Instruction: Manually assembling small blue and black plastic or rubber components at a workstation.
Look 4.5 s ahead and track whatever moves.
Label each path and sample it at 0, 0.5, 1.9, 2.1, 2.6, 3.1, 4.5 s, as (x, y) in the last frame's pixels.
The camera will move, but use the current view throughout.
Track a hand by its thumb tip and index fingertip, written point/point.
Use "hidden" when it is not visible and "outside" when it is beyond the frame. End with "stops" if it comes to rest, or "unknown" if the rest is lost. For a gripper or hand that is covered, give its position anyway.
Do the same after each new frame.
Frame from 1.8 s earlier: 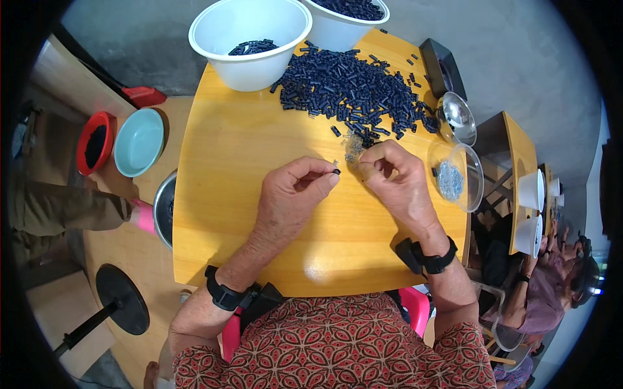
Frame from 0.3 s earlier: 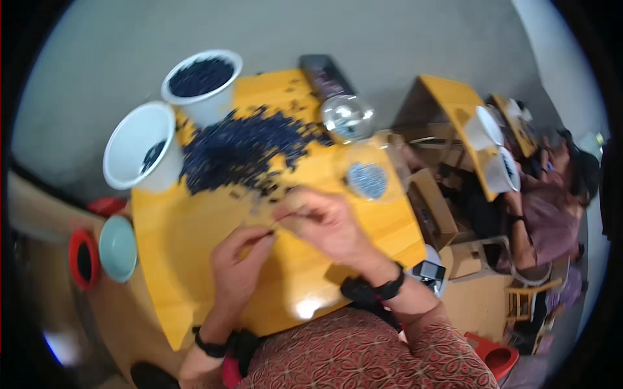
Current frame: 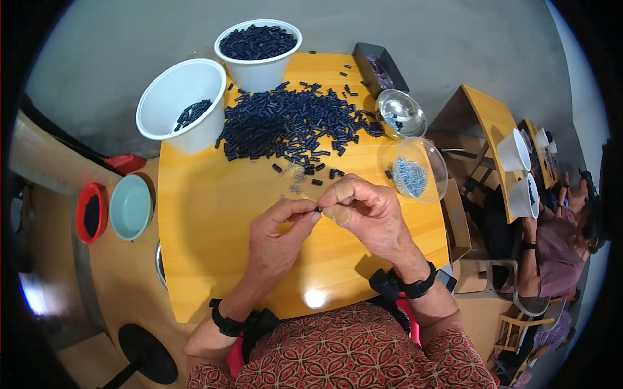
small dark blue plastic clip half: (317, 209) (317, 208) (311, 200) (310, 202) (305, 198) hidden (253, 172)
tiny metal spring: (321, 210) hidden (313, 199) hidden hidden hidden (257, 172)
left hand: (315, 218)/(314, 209) (314, 215)/(312, 207) (308, 209)/(309, 202) (308, 210)/(310, 203) (305, 207)/(310, 201) (300, 213)/(303, 208) (254, 178)/(255, 173)
right hand: (329, 211)/(325, 205) (329, 206)/(327, 203) (324, 205)/(322, 195) (320, 212)/(315, 203) (315, 214)/(309, 197) (311, 219)/(311, 207) (310, 186)/(313, 185)

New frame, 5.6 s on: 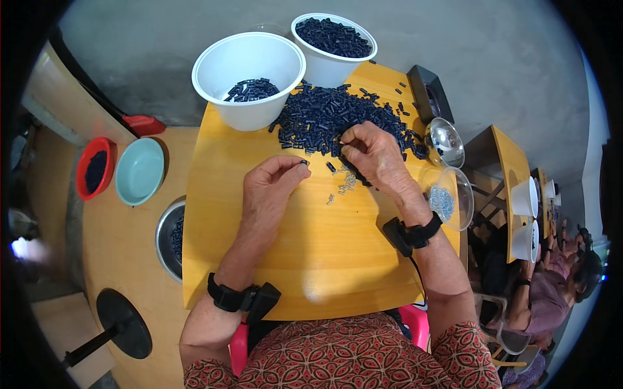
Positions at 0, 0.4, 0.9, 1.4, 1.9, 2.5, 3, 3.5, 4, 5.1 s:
small dark blue plastic clip half: (305, 163) (300, 160) (303, 161) (304, 162) (316, 166) (325, 174) (333, 181) (335, 185) (337, 192) (336, 191)
small dark blue plastic clip half: hidden hidden hidden hidden (333, 147) (335, 168) (342, 170) (343, 178) (343, 183) (338, 188)
left hand: (305, 168)/(304, 163) (300, 165)/(301, 161) (303, 167)/(303, 164) (304, 167)/(304, 163) (313, 171)/(315, 165) (321, 181)/(326, 174) (330, 188)/(334, 183) (332, 191)/(338, 185) (333, 197)/(338, 191) (333, 197)/(336, 191)
right hand: (351, 148)/(349, 144) (348, 146)/(349, 141) (351, 145)/(352, 143) (340, 150)/(342, 144) (339, 150)/(336, 141) (341, 173)/(342, 170) (351, 173)/(348, 163) (349, 183)/(347, 179) (347, 189)/(347, 184) (343, 197)/(343, 189)

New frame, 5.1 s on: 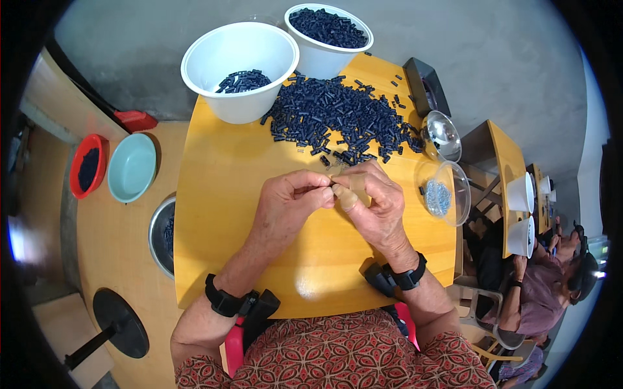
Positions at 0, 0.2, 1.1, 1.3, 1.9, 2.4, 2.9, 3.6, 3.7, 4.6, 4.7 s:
small dark blue plastic clip half: hidden hidden hidden hidden hidden hidden (384, 180) (374, 178) (369, 180) (364, 187) (361, 186)
left hand: (327, 191)/(331, 185) (332, 193)/(336, 187) (333, 188)/(339, 187) (337, 192)/(340, 192) (326, 197)/(324, 194) (145, 229)/(131, 214) (342, 158)/(359, 144) (335, 166)/(340, 162) (344, 176)/(349, 171) (357, 191)/(360, 186) (355, 188)/(358, 185)
right hand: (338, 191)/(339, 183) (344, 194)/(344, 181) (341, 192)/(349, 173) (345, 194)/(360, 185) (333, 207)/(345, 194) (377, 184)/(378, 177) (396, 185)/(396, 179) (373, 185)/(378, 172) (371, 189)/(377, 175) (370, 195)/(374, 185) (366, 199)/(371, 186)

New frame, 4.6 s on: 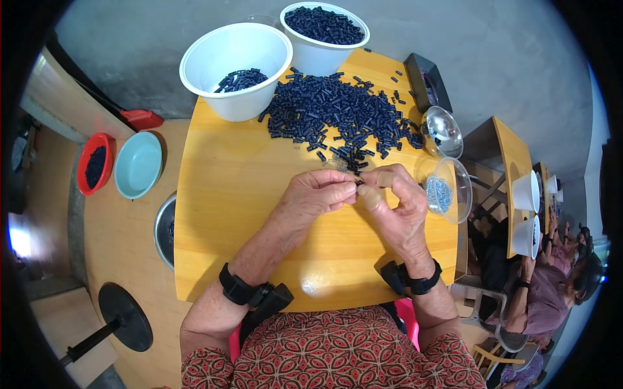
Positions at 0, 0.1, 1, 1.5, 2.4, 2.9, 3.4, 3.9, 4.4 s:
small dark blue plastic clip half: (358, 183) (356, 181) (317, 157) (321, 163) (327, 173) (323, 171) (319, 174) (314, 177) hidden
left hand: (351, 186)/(355, 182) (349, 184)/(353, 181) (305, 151)/(309, 149) (296, 161)/(298, 158) (321, 182)/(324, 171) (319, 181)/(321, 173) (313, 179)/(318, 175) (311, 177)/(315, 174) (315, 181)/(318, 178)
right hand: (364, 190)/(368, 180) (361, 195)/(365, 181) (373, 180)/(373, 168) (338, 190)/(338, 186) (341, 168)/(340, 167) (333, 173)/(339, 168) (326, 189)/(331, 179) stops

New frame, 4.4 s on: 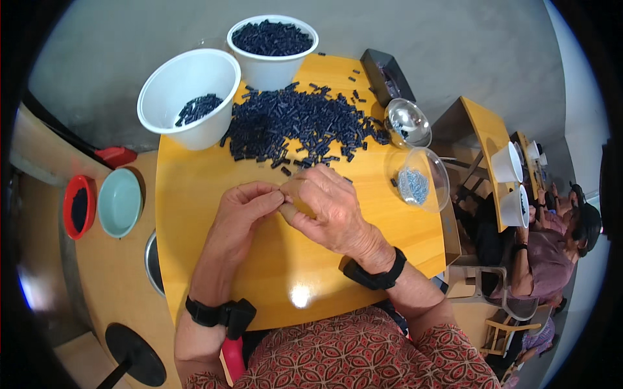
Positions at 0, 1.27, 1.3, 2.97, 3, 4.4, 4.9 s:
small dark blue plastic clip half: hidden (272, 183) (272, 186) (294, 188) (293, 185) (271, 171) (285, 177)
tiny metal spring: hidden hidden hidden (297, 189) (296, 185) (274, 171) hidden
left hand: (281, 197)/(285, 194) (271, 189)/(270, 183) (271, 189)/(270, 182) (292, 194)/(295, 185) (292, 192)/(295, 183) (272, 177)/(272, 171) (283, 185)/(284, 176)
right hand: (289, 205)/(293, 194) (350, 180)/(350, 171) (349, 178)/(349, 169) (311, 191)/(313, 186) (311, 189)/(313, 184) (302, 150)/(301, 148) (296, 180)/(290, 172)

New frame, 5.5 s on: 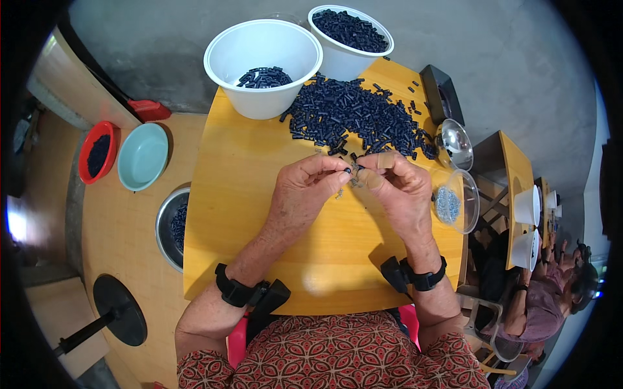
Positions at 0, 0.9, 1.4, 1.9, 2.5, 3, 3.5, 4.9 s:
small dark blue plastic clip half: (348, 170) (353, 172) (345, 174) (347, 177) (353, 180) (352, 182) (354, 178) (355, 178)
small dark blue plastic clip half: (357, 166) (361, 167) (351, 168) (350, 173) (355, 178) stops
left hand: (345, 178)/(349, 171) (350, 178)/(354, 170) (341, 182)/(343, 172) (344, 184)/(347, 174) (349, 184)/(353, 181) (343, 172)/(350, 174) (348, 185)/(354, 185) (350, 184)/(356, 185)
right hand: (363, 174)/(361, 164) (367, 172)/(366, 163) (357, 173)/(356, 163) (353, 180)/(353, 172) (356, 195)/(359, 173) (356, 190)/(365, 174) (361, 189)/(366, 173) (357, 194)/(366, 174)

